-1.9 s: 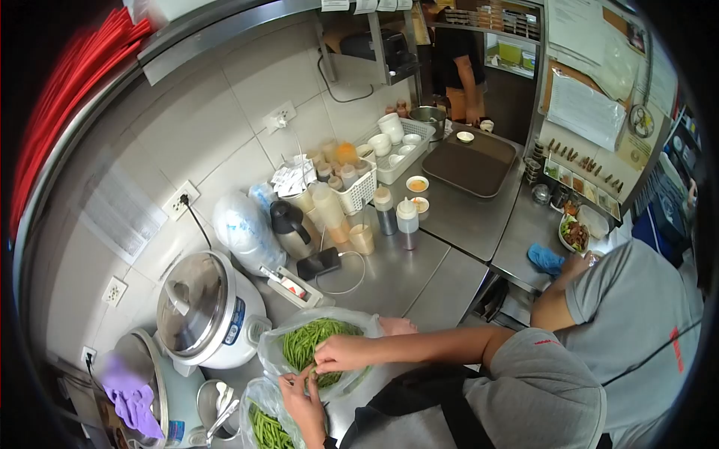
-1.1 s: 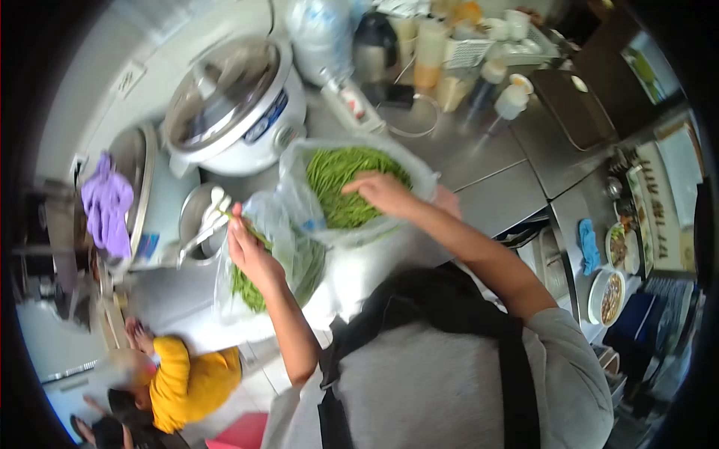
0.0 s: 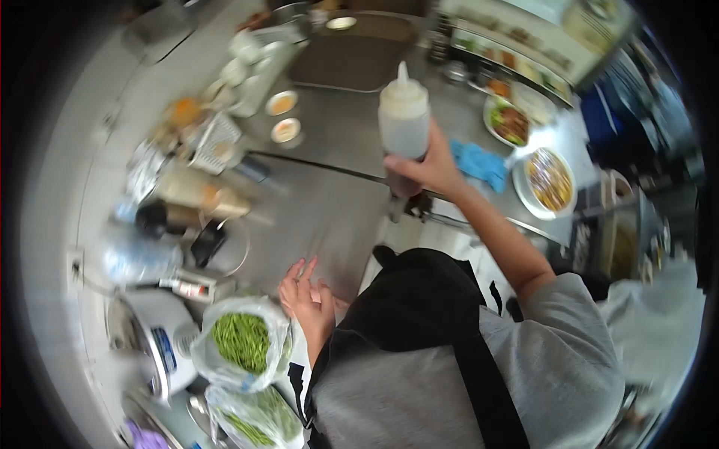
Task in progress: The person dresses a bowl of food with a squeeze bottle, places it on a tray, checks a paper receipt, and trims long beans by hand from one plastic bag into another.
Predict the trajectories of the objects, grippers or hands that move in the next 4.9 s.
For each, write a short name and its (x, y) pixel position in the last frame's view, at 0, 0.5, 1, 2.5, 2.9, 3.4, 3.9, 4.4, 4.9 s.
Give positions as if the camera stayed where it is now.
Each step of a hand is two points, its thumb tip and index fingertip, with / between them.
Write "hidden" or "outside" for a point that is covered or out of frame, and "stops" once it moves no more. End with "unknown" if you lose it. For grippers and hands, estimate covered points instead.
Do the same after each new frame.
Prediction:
squeeze bottle of dark red sauce: (404, 132) (585, 202) (603, 206) (258, 173) stops
round white bowl of brown egg soup: (546, 182) (546, 182) (546, 182) (546, 182) (546, 182) (541, 183) (502, 181) (436, 166) (421, 145)
blue cloth: (479, 164) (479, 164) (479, 164) (509, 232) (569, 183) (554, 163) (528, 213) (504, 188) (504, 188)
left hand: (323, 286)/(315, 262) (382, 271)/(390, 254) (447, 238)/(454, 220) (269, 173)/(239, 177) (482, 171)/(483, 164) (513, 173)/(512, 164) (468, 195)/(465, 183) (408, 183)/(406, 175) (386, 155)/(385, 148)
right hand: (389, 162)/(403, 110) (596, 227)/(595, 191) (604, 208)/(593, 192) (513, 228)/(516, 231) (576, 174)/(576, 170) (565, 156)/(559, 158) (542, 192)/(538, 192) (495, 156)/(486, 150) (458, 125)/(446, 125)

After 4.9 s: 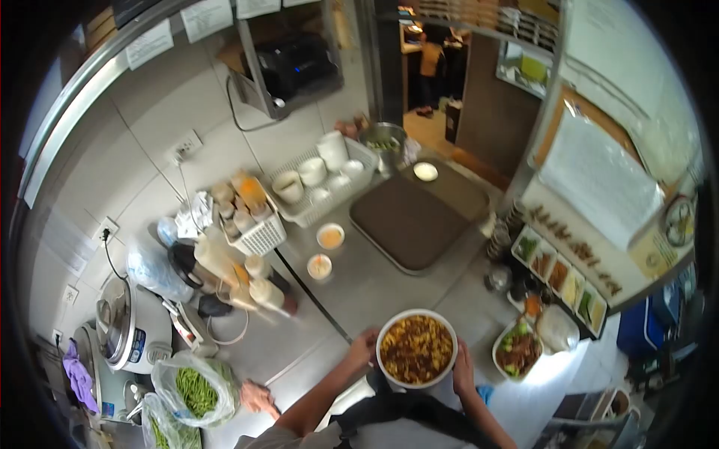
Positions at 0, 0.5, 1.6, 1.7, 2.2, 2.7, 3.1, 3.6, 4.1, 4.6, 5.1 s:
round white bowl of brown egg soup: (417, 349) (409, 252) (406, 215) stops
wooden clothespin: hidden hidden hidden (553, 223) (442, 229) stops
white paper receipt: hidden outside outside outside outside outside outside (374, 290) (376, 288) (375, 257) outside
left hand: (383, 342)/(387, 334) (377, 248)/(379, 242) (368, 222)/(367, 213) (368, 230)/(367, 221) (368, 266)/(372, 255) (313, 97)/(312, 79) (302, 3)/outside (373, 317)/(374, 303) (374, 315)/(372, 289) (369, 271)/(373, 249) outside
right hand: (461, 346)/(453, 337) (452, 249)/(446, 244) (552, 222)/(554, 222) (557, 221)/(560, 221) (449, 226)/(448, 231) (478, 273)/(503, 258) (448, 285)/(463, 267) (388, 305)/(389, 301) (373, 300)/(374, 297) (423, 302)/(424, 297) (422, 311)/(425, 301)

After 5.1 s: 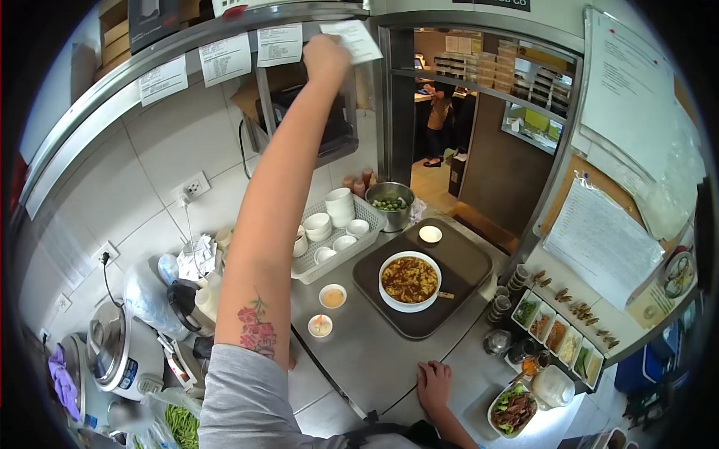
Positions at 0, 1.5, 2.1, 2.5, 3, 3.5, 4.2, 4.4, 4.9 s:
handful of green long beans: hidden hidden (173, 429) (173, 431) (169, 433) (169, 433) (187, 425) (178, 427) (157, 429)
left hand: (335, 48)/(339, 40) (193, 426)/(188, 423) (168, 435)/(168, 429) (168, 435)/(170, 429) (172, 435)/(168, 427) (161, 425)/(164, 425) (192, 428)/(187, 423) (182, 431)/(179, 429) (157, 432)/(155, 425)
right hand: (420, 375)/(424, 366) outside/(219, 448) (181, 434)/(182, 428) (178, 435)/(184, 432) (166, 425)/(168, 432) (173, 439)/(178, 443) (188, 413)/(187, 414) (194, 420)/(192, 417) (189, 431)/(184, 419)

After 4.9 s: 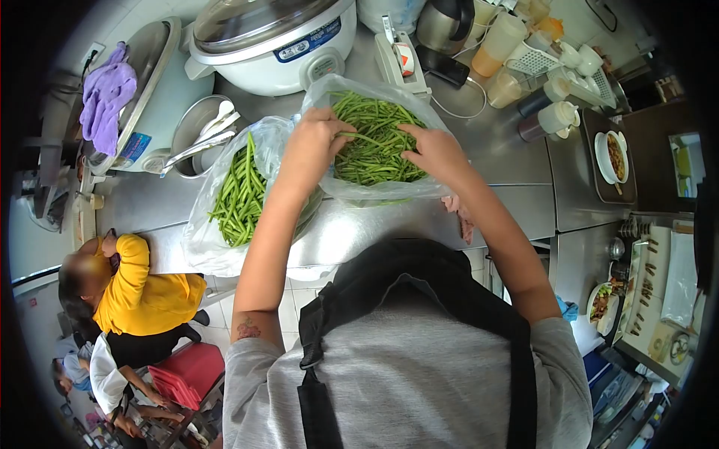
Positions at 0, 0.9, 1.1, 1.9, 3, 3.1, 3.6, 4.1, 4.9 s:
handful of green long beans: (351, 135) (379, 130) (372, 137) (329, 145) (381, 130) (378, 133) (371, 138) (370, 145) (371, 135)
left hand: (344, 141)/(353, 128) (382, 132)/(378, 128) (372, 121)/(372, 118) (323, 134)/(335, 139) (376, 138)/(376, 126) (377, 142)/(375, 129) (361, 145)/(359, 134) (374, 133)/(373, 133) (383, 141)/(391, 131)
right hand: (403, 153)/(400, 133) (398, 119)/(388, 136) (383, 145)/(377, 159) (404, 132)/(402, 124) (403, 144)/(413, 148) (397, 133)/(403, 142) (392, 147)/(402, 157) (389, 144)/(379, 154) (383, 174)/(382, 176)

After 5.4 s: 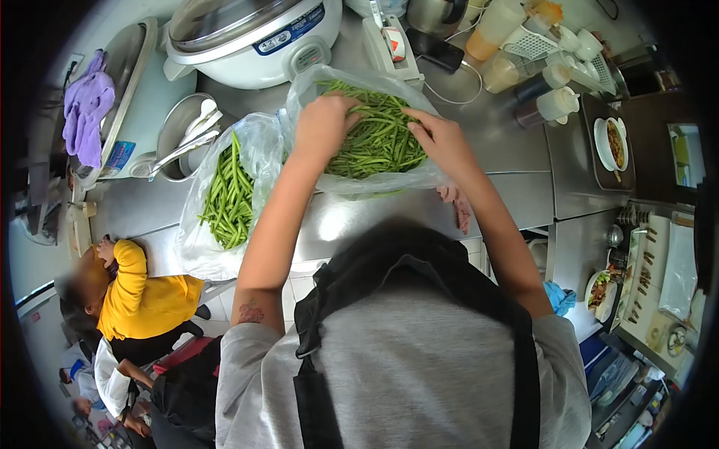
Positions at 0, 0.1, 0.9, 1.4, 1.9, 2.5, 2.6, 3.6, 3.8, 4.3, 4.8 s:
handful of green long beans: (355, 109) (351, 110) (368, 128) (354, 131) (338, 139) hidden hidden hidden hidden hidden hidden
left hand: (358, 116)/(356, 105) (349, 115)/(350, 105) (377, 136)/(372, 130) (372, 120)/(378, 121) (352, 135)/(348, 132) (235, 175)/(218, 165) (272, 151)/(260, 134) (369, 108)/(365, 110) (361, 105)/(355, 105) (383, 120)/(389, 117) (370, 127)/(366, 122)
right hand: (411, 125)/(407, 115) (397, 125)/(395, 116) (395, 112)/(391, 125) (376, 142)/(367, 152) (369, 123)/(367, 138) (407, 117)/(409, 114) (408, 118)/(411, 116) (384, 126)/(376, 134) (372, 140)/(369, 148) (390, 153)/(388, 154) (394, 133)/(388, 124)

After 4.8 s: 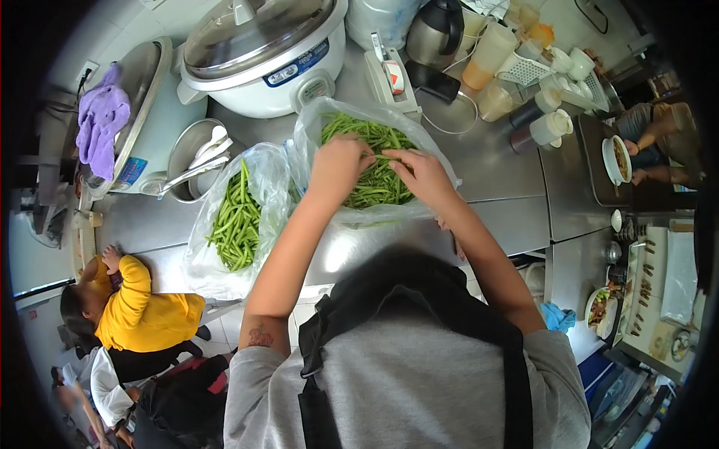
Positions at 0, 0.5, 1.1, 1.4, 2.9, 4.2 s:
handful of green long beans: (381, 158) (368, 159) (376, 149) (371, 154) (379, 174) (358, 144)
left hand: (371, 159)/(367, 154) (354, 157)/(355, 148) (374, 157)/(368, 149) (373, 153)/(370, 150) (376, 185)/(383, 173) (359, 139)/(359, 141)
right hand: (393, 165)/(388, 156) (383, 175)/(383, 173) (396, 143)/(384, 151) (391, 155)/(387, 162) (390, 181)/(399, 179) (383, 152)/(375, 166)

